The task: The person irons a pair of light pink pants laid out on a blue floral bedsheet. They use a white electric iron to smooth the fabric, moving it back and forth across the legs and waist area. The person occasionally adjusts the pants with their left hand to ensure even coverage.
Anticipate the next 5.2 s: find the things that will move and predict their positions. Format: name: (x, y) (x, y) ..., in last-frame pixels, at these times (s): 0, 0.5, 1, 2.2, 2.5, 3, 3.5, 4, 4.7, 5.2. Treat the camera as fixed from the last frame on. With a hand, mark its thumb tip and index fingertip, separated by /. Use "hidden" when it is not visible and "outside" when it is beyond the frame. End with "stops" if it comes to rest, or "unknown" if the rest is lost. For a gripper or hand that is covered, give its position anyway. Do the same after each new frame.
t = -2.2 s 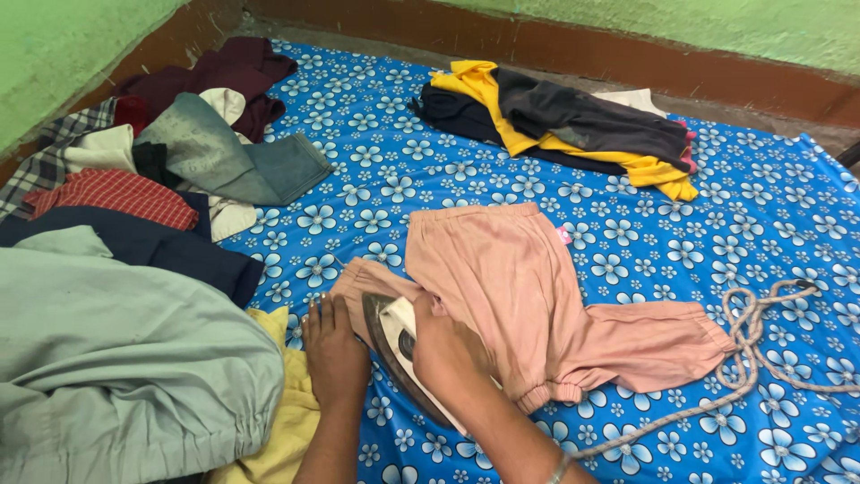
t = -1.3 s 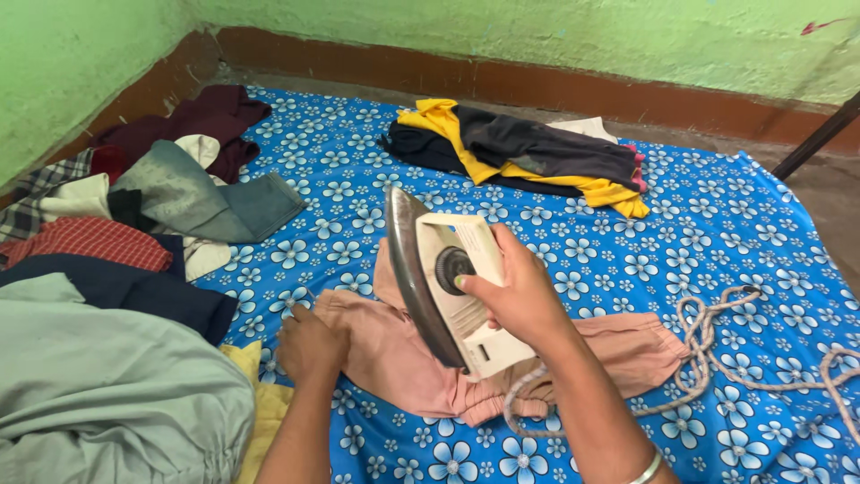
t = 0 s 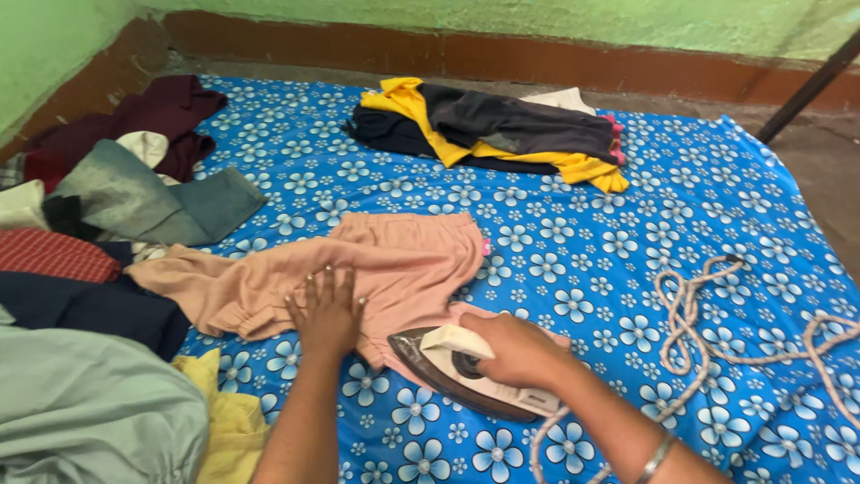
white electric iron: (464, 370) (463, 364) (462, 342) (485, 342) (500, 361) (525, 352) (497, 349) (507, 349) (505, 344) (483, 347)
left hand: (363, 298)/(348, 268) (410, 357)/(388, 327) (392, 356)/(375, 322) stops
right hand: (480, 369)/(466, 335) (475, 348)/(452, 317) (480, 325)/(472, 305) (510, 333)/(503, 316) (530, 351)/(518, 330) (521, 329)/(536, 311) (499, 317)/(525, 288) (514, 325)/(541, 300) (512, 317)/(539, 295) (487, 320)/(509, 298)

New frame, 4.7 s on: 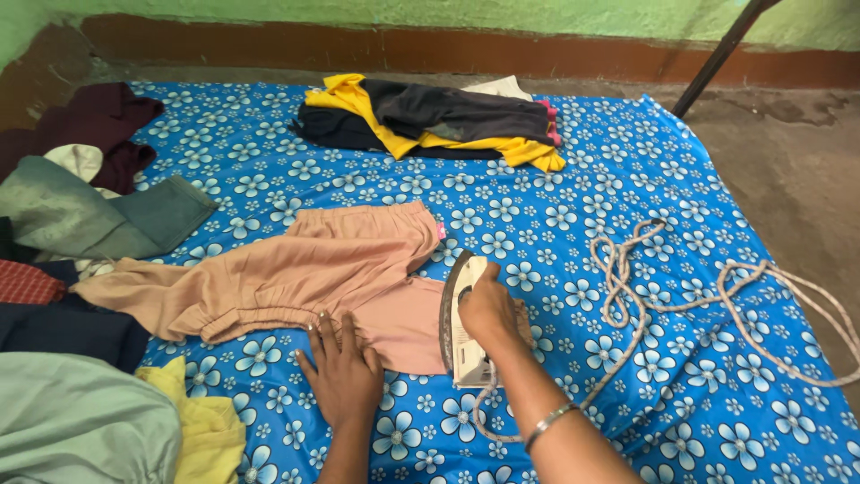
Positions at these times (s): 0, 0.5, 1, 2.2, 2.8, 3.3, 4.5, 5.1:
white electric iron: (466, 320) (446, 325) (444, 348) (380, 323) (375, 321) (379, 334) (370, 334) (360, 326)
left hand: (364, 348)/(343, 312) (365, 348)/(343, 313) (362, 347)/(335, 312) (349, 353)/(316, 325) (349, 354)/(318, 328) stops
right hand: (470, 294)/(493, 271) (446, 299)/(465, 277) (444, 330)/(450, 286) (392, 306)/(370, 270) (388, 305)/(369, 270) (390, 318)/(379, 286) (381, 320)/(361, 286) (369, 310)/(352, 281)

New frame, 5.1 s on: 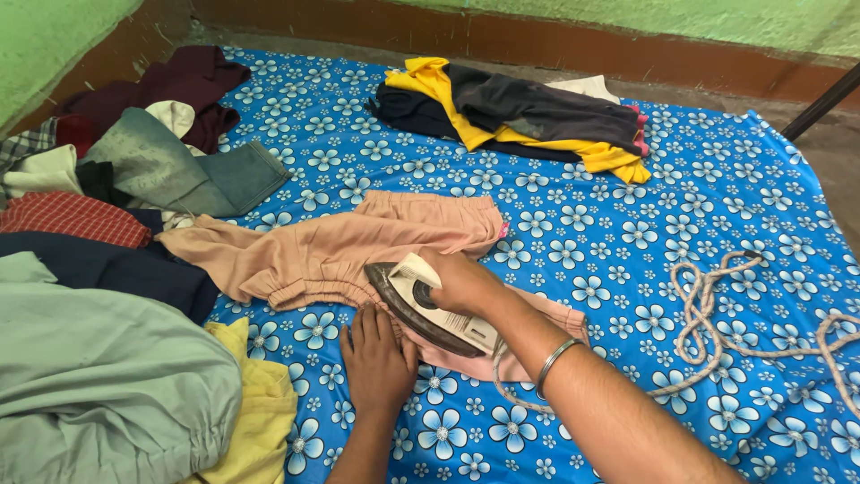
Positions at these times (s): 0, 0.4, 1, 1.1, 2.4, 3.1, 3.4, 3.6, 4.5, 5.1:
white electric iron: (423, 307) (424, 292) (430, 299) (435, 314) (435, 307) (392, 287) (398, 301) (378, 283) (381, 295) (418, 302)
left hand: (407, 336)/(379, 308) (404, 335)/(380, 311) (405, 333)/(380, 306) (407, 334)/(380, 306) (412, 346)/(386, 318) (403, 349)/(392, 346) stops
right hand: (435, 292)/(420, 261) (427, 272)/(428, 243) (433, 279)/(430, 249) (446, 298)/(436, 258) (444, 293)/(435, 251) (405, 270)/(387, 239) (414, 287)/(393, 250) (392, 268)/(374, 236) (387, 284)/(370, 252) (429, 283)/(420, 252)

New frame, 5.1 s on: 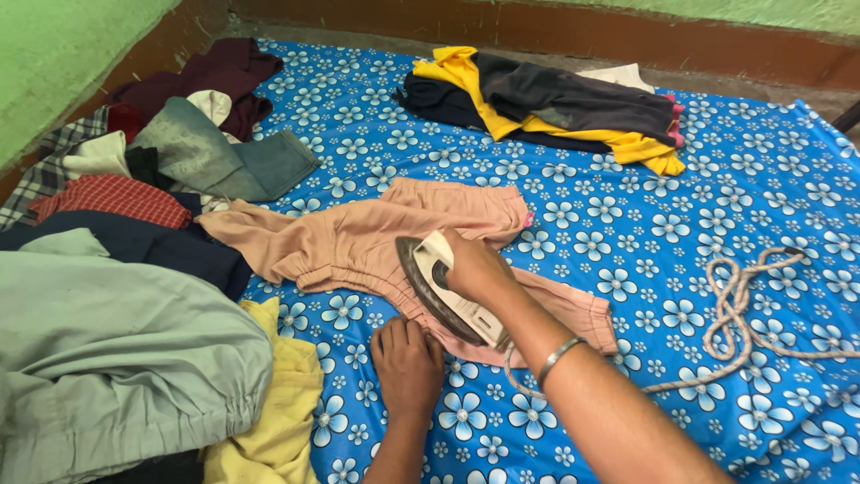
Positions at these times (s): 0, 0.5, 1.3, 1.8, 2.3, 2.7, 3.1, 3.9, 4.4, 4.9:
white electric iron: (443, 288) (453, 285) (454, 286) (458, 281) (470, 274) (464, 279) (501, 245) (548, 213) (546, 208) (548, 215)
light pink pants: (383, 249) (383, 249) (383, 249) (383, 249) (383, 249) (383, 249) (439, 235) (518, 187) (501, 238) (497, 255)
left hand: (428, 332)/(415, 326) (426, 333)/(414, 328) (439, 359)/(410, 324) (444, 383)/(420, 320) (431, 331)/(415, 280) (437, 321)/(419, 273) (392, 276)/(394, 265) (457, 105)/(459, 118) (470, 171)/(460, 169) (466, 188)/(458, 186)
right hand: (454, 269)/(447, 239) (463, 266)/(460, 232) (464, 270)/(456, 238) (476, 262)/(462, 227) (483, 257)/(474, 223) (479, 267)/(464, 231) (510, 237)/(513, 207) (568, 251)/(569, 226) (564, 246)/(585, 229) (575, 247)/(588, 229)

